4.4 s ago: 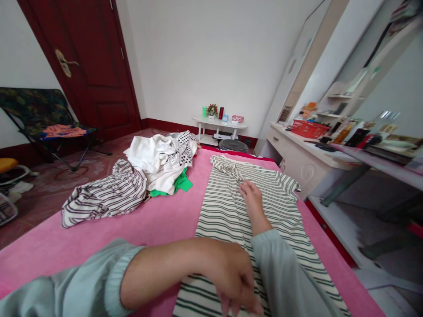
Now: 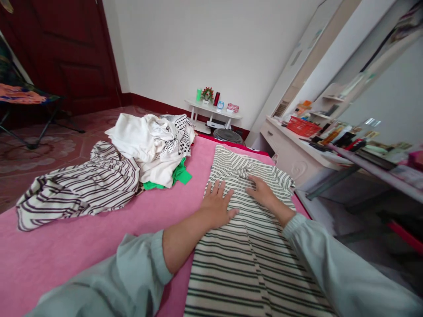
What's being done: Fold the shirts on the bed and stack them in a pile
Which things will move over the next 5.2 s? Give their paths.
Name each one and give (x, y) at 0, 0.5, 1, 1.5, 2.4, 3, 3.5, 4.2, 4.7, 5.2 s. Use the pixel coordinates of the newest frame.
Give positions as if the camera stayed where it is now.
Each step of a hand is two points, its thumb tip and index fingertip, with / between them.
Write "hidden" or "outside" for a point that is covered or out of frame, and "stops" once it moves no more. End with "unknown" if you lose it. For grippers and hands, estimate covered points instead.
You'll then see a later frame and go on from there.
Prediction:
green and cream striped shirt: (247, 217) (257, 238) (265, 248) (267, 244) (254, 246) (241, 206) (241, 201) (234, 202) (244, 235) (243, 233)
left hand: (240, 210)/(233, 190) (231, 254)/(230, 215) outside (254, 246)/(247, 215) (255, 227)/(259, 213) (253, 242)/(256, 226) (249, 226)/(248, 228) (246, 224)/(245, 225) (247, 231)/(252, 218) (249, 279)/(252, 259)
right hand: (247, 187)/(247, 177) (274, 289)/(255, 256) outside outside outside/(287, 278) (288, 183)/(302, 183) unknown

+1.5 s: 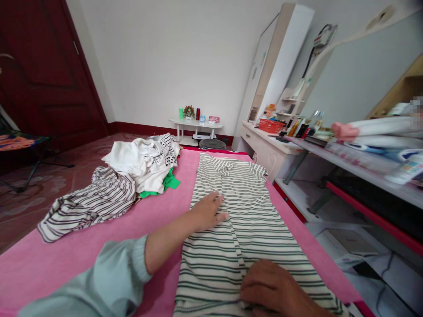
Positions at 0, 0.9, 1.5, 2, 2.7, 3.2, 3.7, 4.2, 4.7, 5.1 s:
green and cream striped shirt: (235, 213) (224, 215) (224, 198) (218, 190) (214, 194) (220, 212) (219, 210) (219, 212) (220, 211) (225, 201)
left hand: (228, 218)/(225, 200) (226, 204)/(230, 195) (230, 218)/(232, 206) (225, 207)/(224, 208) (222, 205)/(221, 206) (223, 210)/(227, 201) (224, 238)/(228, 228) (227, 267)/(220, 254) (222, 250)/(215, 255) (232, 205)/(227, 190)
right hand: (255, 306)/(244, 301) (248, 239)/(242, 226) (259, 172)/(271, 170) unknown

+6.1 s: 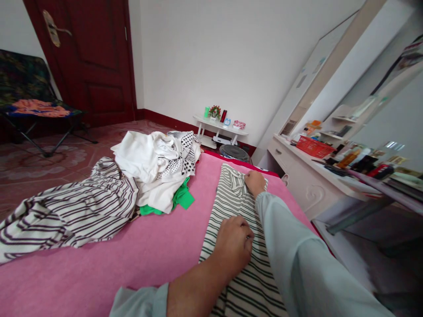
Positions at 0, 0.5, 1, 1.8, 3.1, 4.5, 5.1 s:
green and cream striped shirt: (251, 227) (252, 230) (237, 214) (244, 226) (243, 259) outside (239, 232)
left hand: (250, 240)/(256, 242) (251, 241)/(256, 242) (250, 240)/(255, 241) (238, 219)/(246, 217) (233, 214)/(238, 210) outside (221, 199)/(222, 189)
right hand: (247, 177)/(245, 177) (241, 176)/(243, 173) (232, 181)/(228, 175) (243, 176)/(244, 170) (275, 279)/(257, 258) outside (262, 209)/(257, 201)

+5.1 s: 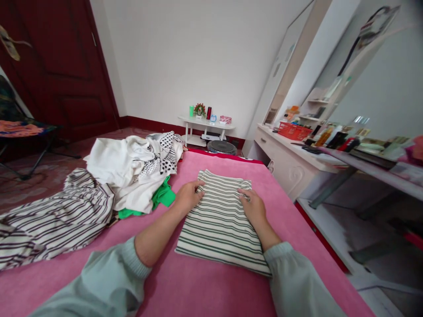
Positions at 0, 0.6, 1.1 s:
left hand: (203, 193)/(204, 183) (232, 217)/(227, 198) (229, 213)/(224, 194)
right hand: (242, 196)/(238, 189) (244, 194)/(243, 184) (231, 191)/(233, 182)

